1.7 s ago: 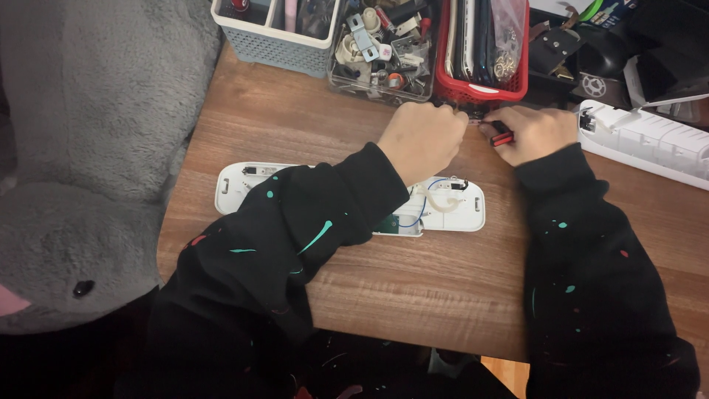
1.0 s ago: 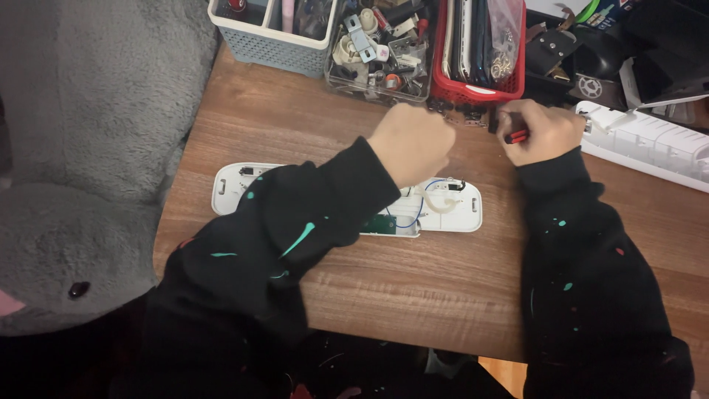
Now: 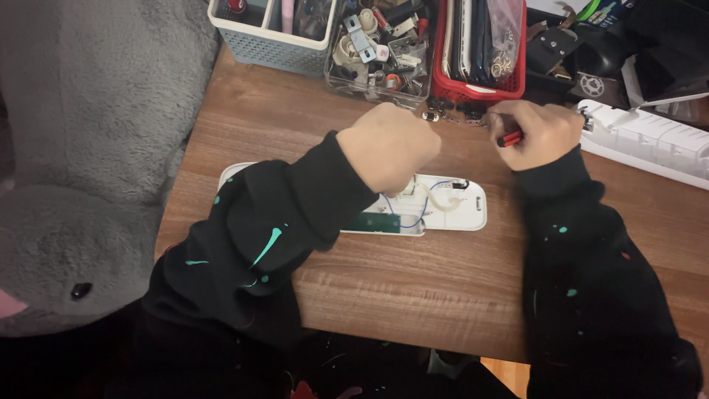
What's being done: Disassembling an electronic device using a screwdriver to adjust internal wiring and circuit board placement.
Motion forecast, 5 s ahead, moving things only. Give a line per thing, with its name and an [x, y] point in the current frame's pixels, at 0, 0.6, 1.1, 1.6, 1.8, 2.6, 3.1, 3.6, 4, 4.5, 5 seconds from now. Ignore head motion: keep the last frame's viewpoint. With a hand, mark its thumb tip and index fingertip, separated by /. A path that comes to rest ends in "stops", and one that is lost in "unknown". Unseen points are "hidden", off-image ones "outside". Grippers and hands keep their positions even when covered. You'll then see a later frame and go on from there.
red and black screwdriver: [512, 139] [475, 158] [466, 169] stops
white plastic device base with motor: [352, 197] [409, 186] stops
thin blue wire: [425, 203] [425, 203] [425, 203] [425, 203] [425, 203] [425, 203] [425, 203] [425, 203] [436, 190] [436, 198] [437, 214]
left hand: [396, 168]/[402, 167] [445, 169]/[445, 151] [416, 141]/[416, 140] [402, 130]/[407, 135] [385, 115]/[393, 135] [388, 122]/[400, 138] [420, 152]/[416, 144] [416, 147]/[414, 148] [420, 150]/[418, 154] [420, 156]/[418, 162] [433, 158]/[426, 170]
right hand: [494, 114]/[492, 111] [466, 158]/[466, 144] [440, 157]/[447, 158] [445, 153]/[456, 161] [437, 160]/[452, 157] [443, 163]/[452, 158] [447, 160]/[452, 157] [446, 160]/[452, 159] [454, 164]/[462, 165] [454, 165]/[463, 165] [453, 163]/[469, 167]

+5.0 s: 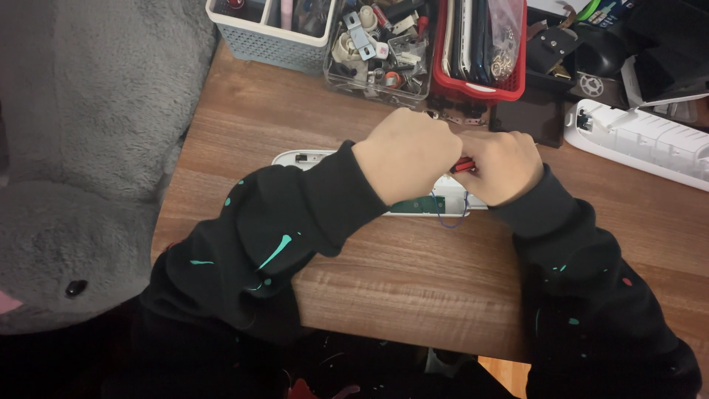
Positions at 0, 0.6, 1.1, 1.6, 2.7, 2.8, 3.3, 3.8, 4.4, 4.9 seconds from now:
thin blue wire: [438, 213] [433, 211] [431, 219] [435, 204] [461, 204] stops
left hand: [433, 158]/[426, 169] [432, 154]/[429, 165] [450, 158]/[432, 167] [427, 146]/[420, 161] [385, 129]/[387, 134] [392, 134]/[387, 131] [425, 171]/[417, 168] [415, 188]/[416, 182] [412, 198]/[414, 188] [415, 196]/[416, 188]
right hand: [453, 162]/[469, 167] [452, 163]/[468, 167] [452, 162]/[468, 166] [454, 165]/[463, 164] [439, 157]/[456, 159] [439, 157]/[456, 160] [452, 163]/[459, 161] [448, 163]/[453, 158] [440, 160]/[449, 154] [440, 159]/[446, 150]

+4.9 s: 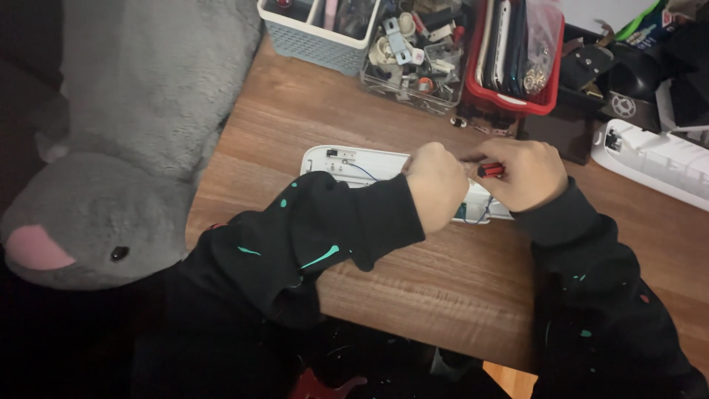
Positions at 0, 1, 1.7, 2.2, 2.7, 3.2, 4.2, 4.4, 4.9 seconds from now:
red and black screwdriver: [493, 170] [498, 168] [496, 169] [496, 170] [493, 170] [528, 187] [498, 210] [498, 211] [518, 194]
long green circuit board: [461, 211] [461, 211] [467, 208] [463, 208] [463, 208] [467, 212] [516, 182] [516, 182] [533, 158]
thin blue wire: [485, 213] [485, 213] [485, 213] [485, 213] [485, 213] [491, 210] [514, 200] [509, 198] [528, 179]
left hand: [437, 200]/[438, 192] [444, 192]/[448, 194] [440, 188]/[451, 192] [440, 185]/[448, 192] [439, 184]/[440, 185] [435, 177]/[440, 190] [467, 175]/[476, 178] [474, 188]/[474, 181] [483, 148]/[475, 155]
right hand: [465, 166]/[472, 158] [478, 168]/[473, 154] [483, 171]/[472, 155] [479, 172]/[469, 157] [472, 173]/[473, 159] [485, 158]/[475, 151] [461, 207]/[517, 155] [464, 198]/[510, 161] [490, 177]/[528, 133]

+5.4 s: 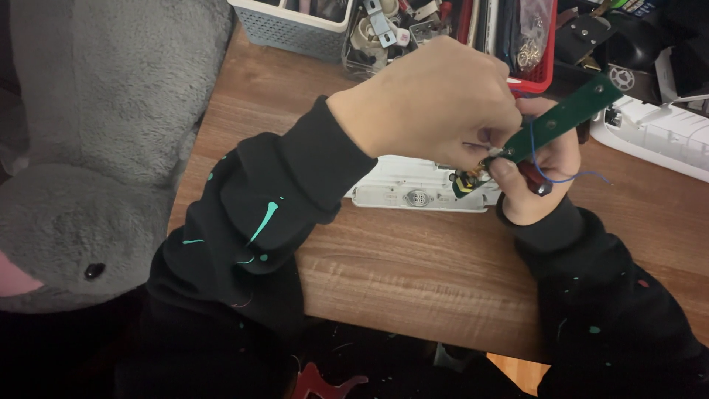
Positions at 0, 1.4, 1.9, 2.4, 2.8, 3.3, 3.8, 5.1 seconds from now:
red and black screwdriver: [535, 177] [519, 181] [517, 181] [517, 181] [516, 180] [512, 183] [510, 183] [511, 158]
long green circuit board: [539, 133] [524, 145] [523, 144] [523, 144] [522, 145] [517, 146] [515, 146] [506, 113]
thin blue wire: [534, 153] hidden hidden hidden hidden hidden hidden [305, 68]
right hand: [498, 157]/[525, 108] [480, 162]/[511, 120] [478, 159]/[507, 119] [480, 161]/[508, 119] [479, 161]/[509, 117] [475, 163]/[503, 118] [472, 164]/[498, 120] [469, 139]/[503, 90]

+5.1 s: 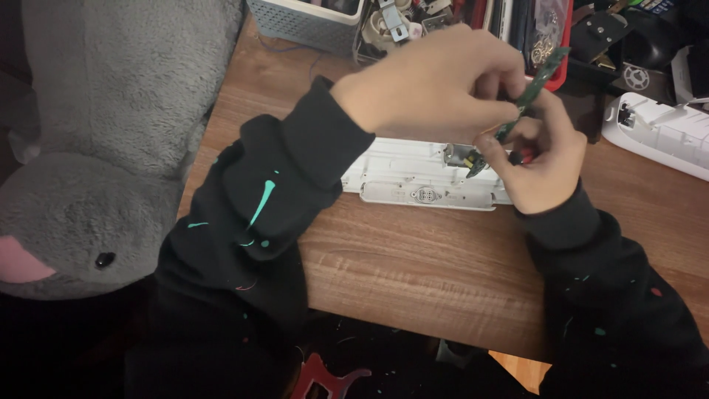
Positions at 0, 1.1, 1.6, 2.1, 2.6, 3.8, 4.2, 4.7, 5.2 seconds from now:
red and black screwdriver: [523, 155] [527, 146] [527, 143] [537, 142] [565, 130] [587, 129] [645, 108] [589, 99] [578, 100]
long green circuit board: [521, 109] [485, 99] [486, 95] [492, 92] [518, 79] [521, 85] [523, 41] [490, 39] [464, 38]
left hand: [504, 104]/[495, 117] [496, 76]/[473, 84] [497, 71]/[477, 77] [505, 70]/[484, 78] [515, 81]/[504, 81] [511, 112]/[493, 103] [509, 66]/[505, 52] [484, 21]/outside [463, 12]/[486, 8]
right hand: [480, 135]/[517, 86] [487, 123]/[483, 109] [485, 126]/[485, 112] [485, 125]/[493, 103] [510, 106]/[525, 82] [532, 110]/[576, 85] [584, 109]/[588, 103] [577, 106]/[566, 89] [560, 102]/[565, 91]

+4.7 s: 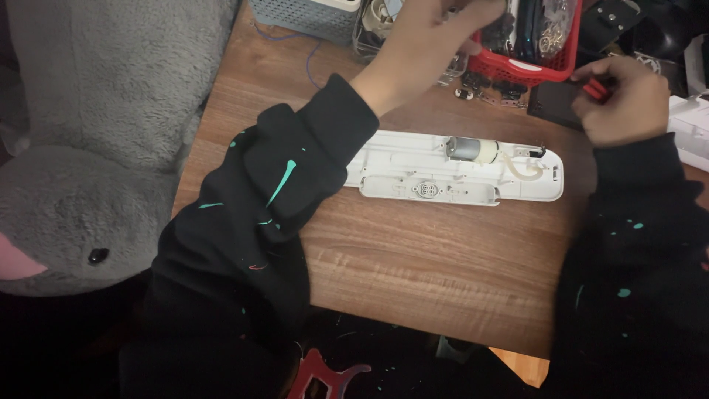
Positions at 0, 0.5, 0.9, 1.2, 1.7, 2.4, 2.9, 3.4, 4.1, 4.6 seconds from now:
red and black screwdriver: [598, 91] [586, 92] [578, 91] [575, 95] [576, 92] [580, 90] [582, 95] [587, 93] [488, 195] [475, 195]
long green circuit board: [499, 26] [471, 25] [468, 24] [450, 40] [472, 23] [470, 27] [464, 28] [465, 26] [461, 25] [470, 21]
left hand: [493, 8]/outside outside [471, 31]/[497, 15] [479, 13]/[519, 17] [475, 7]/[531, 26] [471, 15]/[525, 36] [471, 10]/[523, 32] [469, 6]/[522, 31] [463, 12]/[517, 26] [464, 14]/[513, 33]
right hand: [585, 98]/[575, 80] [567, 94]/[573, 83] [560, 94]/[572, 85] [565, 93]/[567, 84] [558, 88]/[568, 87] [558, 89]/[569, 81] [569, 98]/[570, 83] [576, 94]/[573, 82] [479, 190]/[458, 185] [470, 177]/[467, 187]

